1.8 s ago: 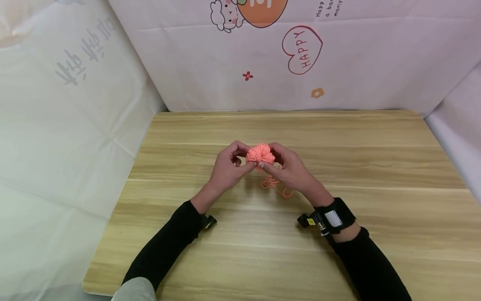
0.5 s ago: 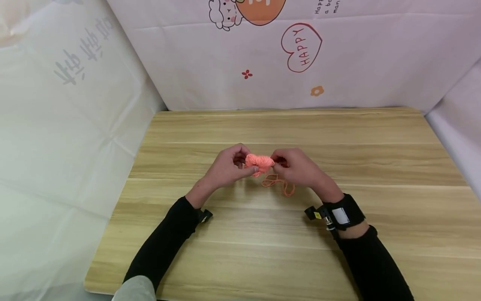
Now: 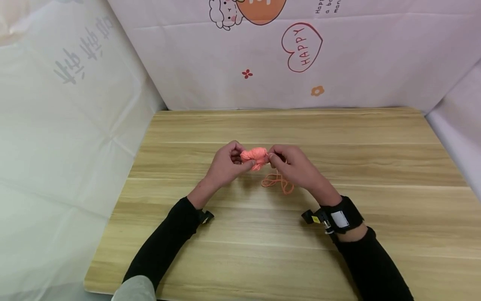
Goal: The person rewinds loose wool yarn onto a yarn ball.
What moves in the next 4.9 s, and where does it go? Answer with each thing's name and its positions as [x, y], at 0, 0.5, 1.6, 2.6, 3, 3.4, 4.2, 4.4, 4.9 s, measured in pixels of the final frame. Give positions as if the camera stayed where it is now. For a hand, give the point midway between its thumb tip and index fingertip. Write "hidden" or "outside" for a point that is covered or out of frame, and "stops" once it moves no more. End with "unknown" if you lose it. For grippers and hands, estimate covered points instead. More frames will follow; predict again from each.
coral pink yarn ball: [255, 157] [253, 151] [262, 163] [261, 172] [255, 165] [254, 158] [252, 151] [251, 151] [263, 165]
left hand: [255, 160] [254, 153] [263, 161] [262, 169] [258, 162] [257, 157] [251, 148] [250, 149] [261, 161]
right hand: [273, 159] [262, 170] [264, 166] [274, 159] [267, 163] [264, 166] stops

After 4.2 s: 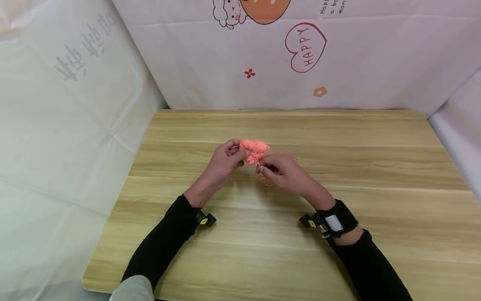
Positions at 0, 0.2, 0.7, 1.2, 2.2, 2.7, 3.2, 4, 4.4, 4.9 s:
coral pink yarn ball: [254, 151] [253, 151] [265, 165] [266, 180] [254, 160] [253, 148] [259, 154] [264, 183] [261, 179] [254, 164]
left hand: [253, 149] [252, 149] [263, 161] [267, 174] [255, 156] [250, 145] [256, 151] [265, 178] [262, 173] [256, 160]
right hand: [263, 172] [263, 171] [266, 170] [272, 165] [265, 168] [262, 172] [265, 171] [273, 163] [272, 163] [268, 166]

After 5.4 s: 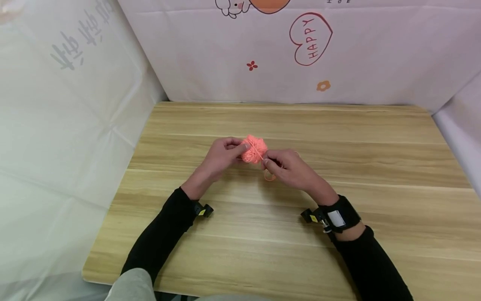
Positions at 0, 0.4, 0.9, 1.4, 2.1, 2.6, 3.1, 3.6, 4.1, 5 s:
coral pink yarn ball: [254, 149] [256, 145] [263, 158] [266, 186] [260, 172] [255, 155] [257, 146] [263, 154] [268, 174] [261, 172]
left hand: [252, 145] [253, 141] [263, 154] [267, 178] [261, 167] [254, 150] [253, 143] [260, 148] [268, 167] [262, 165]

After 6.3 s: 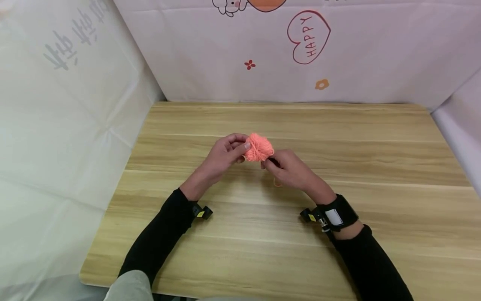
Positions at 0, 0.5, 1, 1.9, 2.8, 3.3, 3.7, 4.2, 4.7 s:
coral pink yarn ball: [259, 148] [263, 176] [263, 185] [256, 166] [253, 144] [263, 163] [265, 189] [264, 193] [257, 173]
left hand: [254, 143] [266, 166] [267, 176] [256, 160] [249, 139] [261, 156] [268, 180] [267, 184] [258, 167]
right hand: [266, 164] [268, 165] [271, 162] [269, 163] [267, 165] [266, 163] [270, 161] stops

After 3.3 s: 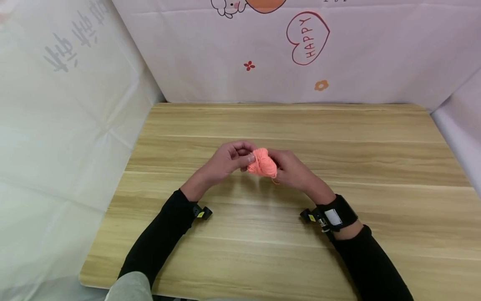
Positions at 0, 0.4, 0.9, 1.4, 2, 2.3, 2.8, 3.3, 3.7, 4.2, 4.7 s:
coral pink yarn ball: [262, 164] [264, 190] [263, 193] [256, 174] [253, 154] [254, 148] [261, 155] [265, 181] [264, 191] [262, 189] [257, 171]
left hand: [261, 156] [267, 180] [266, 185] [257, 168] [251, 149] [250, 144] [257, 149] [265, 172] [265, 181] [263, 178] [255, 164]
right hand: [265, 164] [269, 162] [273, 158] [271, 158] [267, 166] [265, 166] [268, 166] [268, 168] [269, 165] stops

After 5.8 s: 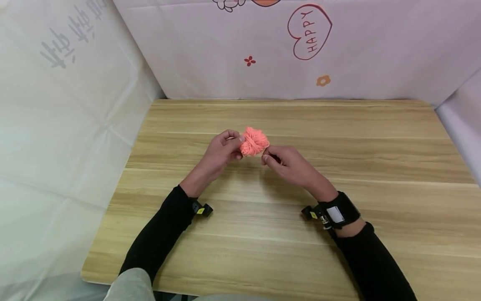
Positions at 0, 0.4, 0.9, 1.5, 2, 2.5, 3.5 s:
coral pink yarn ball: [254, 142] [259, 148] [262, 165] [263, 184] [262, 183] [262, 180] [260, 169]
left hand: [248, 139] [252, 144] [259, 158] [263, 174] [264, 170] [263, 167] [258, 164]

